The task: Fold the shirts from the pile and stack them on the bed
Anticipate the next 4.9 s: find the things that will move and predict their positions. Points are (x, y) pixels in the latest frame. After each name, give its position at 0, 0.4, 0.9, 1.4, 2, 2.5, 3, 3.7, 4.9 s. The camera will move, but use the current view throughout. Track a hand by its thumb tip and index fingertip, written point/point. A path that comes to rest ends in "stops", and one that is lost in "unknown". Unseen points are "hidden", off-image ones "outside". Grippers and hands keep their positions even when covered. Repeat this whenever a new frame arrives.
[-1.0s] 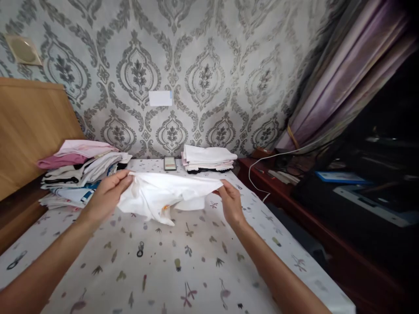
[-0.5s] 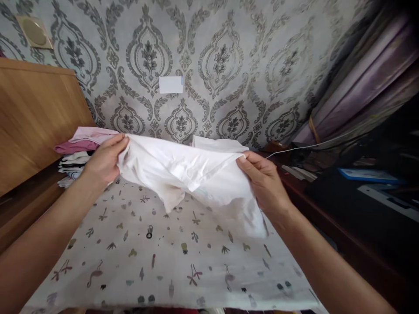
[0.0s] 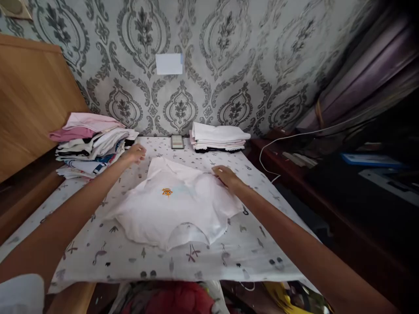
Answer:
white T-shirt with orange cartoon print: (177, 199) (177, 201) (176, 202) (181, 195) (192, 198) (204, 143) (185, 164) (176, 193) (178, 197)
left hand: (149, 147)/(147, 148) (148, 179)/(142, 177) (142, 190)/(138, 189) (151, 189)/(153, 186) (158, 190)/(162, 191) (155, 114)/(153, 112) (135, 157)/(134, 155) (123, 192)/(125, 194) (150, 157)/(149, 152)
right hand: (210, 162)/(214, 167) (219, 188)/(220, 184) (219, 200)/(216, 192) (149, 247)/(154, 209) (194, 204)/(194, 211) (264, 111)/(264, 113) (247, 185)/(236, 186) (227, 266)/(217, 258) (198, 154)/(201, 150)

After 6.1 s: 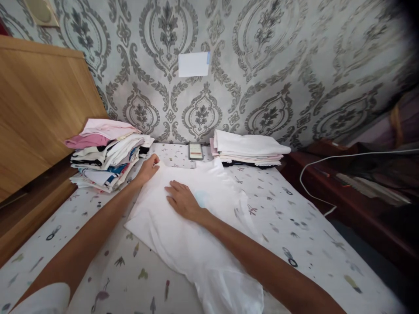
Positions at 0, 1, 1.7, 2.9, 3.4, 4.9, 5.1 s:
white T-shirt with orange cartoon print: (190, 222) (189, 223) (193, 223) (191, 203) (192, 205) (186, 201) (186, 201)
left hand: (156, 167)/(159, 163) (125, 257)/(135, 256) (131, 246)/(132, 249) (145, 212)/(142, 208) (146, 202)/(143, 203) (214, 190)/(211, 191) (217, 191)/(214, 191)
right hand: (169, 196)/(165, 189) outside/(233, 297) (258, 306)/(242, 301) (247, 233)/(242, 218) (253, 232)/(243, 217) (255, 239)/(248, 223) (256, 240)/(247, 223)

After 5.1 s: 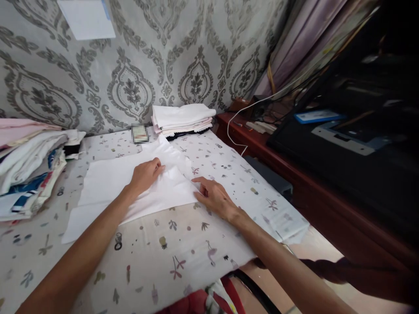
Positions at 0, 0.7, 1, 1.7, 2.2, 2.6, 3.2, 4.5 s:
white T-shirt with orange cartoon print: (133, 187) (136, 187) (136, 187) (132, 190) (136, 185) (141, 186) (139, 186) (145, 191)
left hand: (162, 166)/(161, 167) (172, 164)/(169, 162) (167, 166)/(171, 159) (172, 188)/(174, 173) (142, 183)/(144, 169) (109, 165)/(110, 160) (96, 165)/(97, 165) (145, 184)/(144, 176)
right hand: (197, 192)/(190, 182) (198, 193)/(190, 185) (199, 194)/(190, 185) (182, 192)/(175, 178) (170, 202)/(171, 184) (162, 137)/(163, 137) (155, 135)/(163, 138) (172, 175)/(171, 177)

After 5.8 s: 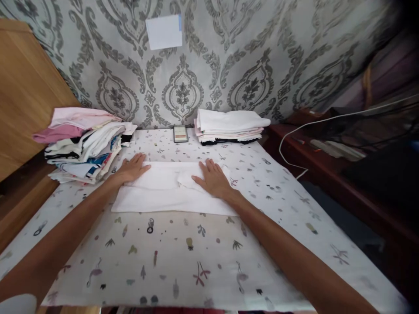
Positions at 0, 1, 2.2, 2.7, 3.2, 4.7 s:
white T-shirt with orange cartoon print: (172, 187) (176, 189) (177, 188) (171, 188) (172, 188) (156, 188)
left hand: (148, 165)/(144, 155) (189, 186)/(187, 170) (142, 173)/(142, 165) (206, 170)/(206, 171) (200, 168)/(200, 170) (173, 167)/(173, 156)
right hand: (192, 176)/(200, 163) (199, 177)/(209, 165) (244, 183)/(236, 185) (228, 186)/(233, 192) (224, 187)/(227, 183) (176, 198)/(171, 186)

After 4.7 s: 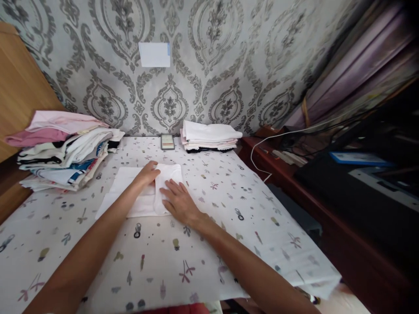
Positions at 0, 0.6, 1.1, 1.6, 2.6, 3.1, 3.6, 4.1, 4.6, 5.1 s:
white T-shirt with orange cartoon print: (144, 192) (144, 193) (147, 189) (145, 191) (146, 190) (158, 198) (142, 199) (136, 192) stops
left hand: (162, 172)/(161, 162) (181, 166)/(178, 169) (168, 212)/(161, 208) (163, 215)/(163, 216) (169, 179)/(166, 170) (165, 173)/(165, 175) (142, 160)/(154, 174) (138, 178)/(141, 175) (132, 179)/(135, 175) (156, 168)/(159, 166)
right hand: (164, 201)/(160, 190) (164, 200)/(159, 191) (173, 187)/(166, 181) (176, 197)/(163, 184) (178, 186)/(183, 186) (186, 188)/(183, 183) (146, 191)/(145, 180) (128, 206)/(123, 199) (127, 217)/(123, 218) (126, 224)/(120, 222)

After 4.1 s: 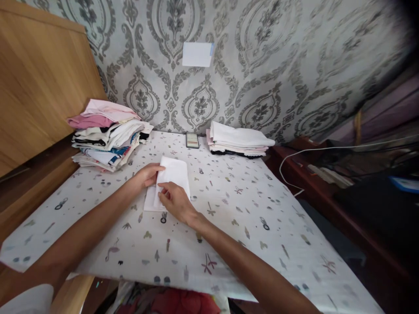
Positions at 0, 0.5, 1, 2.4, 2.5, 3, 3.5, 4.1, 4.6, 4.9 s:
white T-shirt with orange cartoon print: (170, 181) (167, 182) (169, 183) (169, 182) (169, 182) (170, 188) (194, 183) (240, 123) (250, 132) (247, 130)
left hand: (168, 170)/(170, 167) (162, 170)/(164, 167) (183, 163)/(185, 162) (167, 214)/(172, 186) (163, 211)/(170, 190) (181, 171)/(181, 165) (187, 171)/(187, 169) (227, 116)/(222, 114) (192, 154)/(194, 153) (150, 124)/(153, 122)
right hand: (160, 193)/(155, 186) (158, 203)/(153, 203) (156, 209)/(150, 206) (182, 187)/(186, 181) (178, 190)/(183, 188) (185, 196)/(188, 194) (210, 188)/(209, 190) (257, 126)/(256, 128) (233, 139)/(229, 136) (230, 139)/(227, 135)

